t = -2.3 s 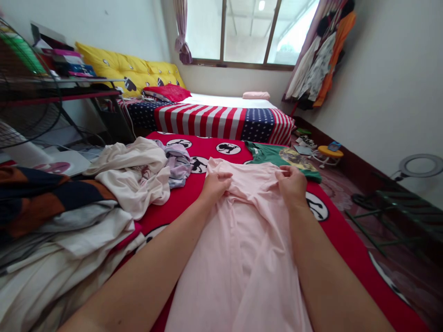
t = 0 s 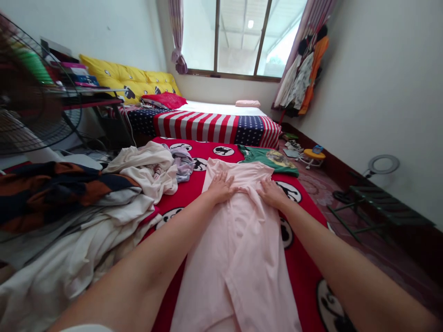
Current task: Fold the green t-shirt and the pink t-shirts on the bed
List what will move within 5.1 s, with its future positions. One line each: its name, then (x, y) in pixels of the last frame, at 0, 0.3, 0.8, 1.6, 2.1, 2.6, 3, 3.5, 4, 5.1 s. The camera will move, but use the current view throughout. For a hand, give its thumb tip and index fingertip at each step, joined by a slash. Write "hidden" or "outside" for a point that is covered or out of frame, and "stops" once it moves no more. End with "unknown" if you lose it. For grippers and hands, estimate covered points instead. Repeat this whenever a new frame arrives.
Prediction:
pink t-shirt: (239, 232) (236, 243) stops
left hand: (238, 189)/(235, 177) (229, 227)/(233, 205) outside/(219, 311) (203, 325)/outside (182, 258)/(210, 254) (187, 273)/(217, 288) (246, 219)/(249, 206) (237, 216)/(242, 214) (239, 220)/(250, 217) (250, 230)/(251, 216)
right hand: (258, 188)/(259, 181) (258, 270)/(253, 256) (261, 312)/(249, 312) outside (306, 313)/(284, 291) (299, 316)/(281, 310) (296, 317)/(280, 310) (299, 322)/(283, 317) (277, 237)/(269, 229) (278, 261)/(280, 261)

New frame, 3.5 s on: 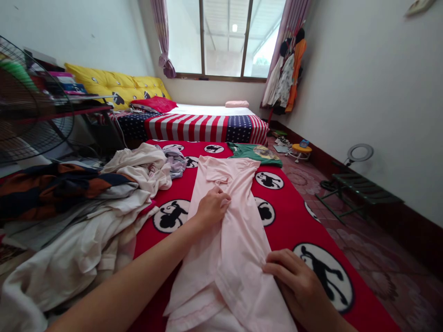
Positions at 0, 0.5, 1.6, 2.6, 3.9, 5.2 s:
pink t-shirt: (225, 226) (225, 226) (226, 228) (226, 223) (227, 218) (227, 208)
left hand: (226, 202)/(231, 201) (228, 206)/(238, 203) (237, 213)/(238, 202) (184, 242)/(207, 231) (203, 185)/(206, 191) (233, 231)/(234, 203)
right hand: (275, 274)/(262, 273) (259, 215)/(253, 210) (261, 235)/(263, 235) (263, 267)/(247, 249) (253, 196)/(248, 202) (227, 220)/(232, 200)

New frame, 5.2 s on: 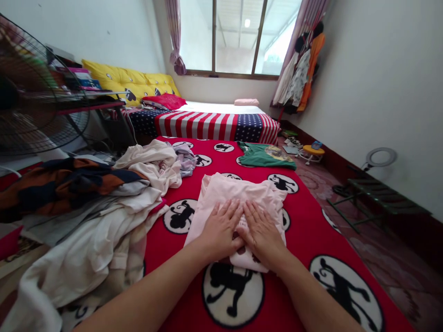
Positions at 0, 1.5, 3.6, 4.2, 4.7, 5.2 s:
pink t-shirt: (239, 212) (242, 217) (252, 212) (275, 208) (270, 139) (265, 153)
left hand: (246, 237)/(246, 208) (227, 211)/(228, 198) (200, 188)/(202, 183) (206, 193)/(207, 186) (214, 188)/(213, 185) (214, 188)/(213, 185)
right hand: (240, 225)/(244, 203) (230, 255)/(230, 221) (282, 204)/(280, 210) (301, 181)/(303, 175) (282, 111)/(284, 104) (291, 150)/(294, 148)

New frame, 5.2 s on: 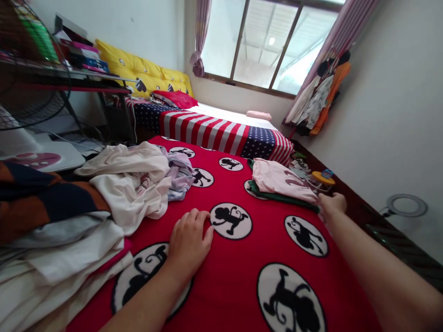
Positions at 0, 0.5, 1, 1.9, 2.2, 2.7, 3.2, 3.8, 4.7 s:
right hand: (318, 185)/(323, 184) (254, 258)/(253, 244) (242, 276)/(231, 278) stops

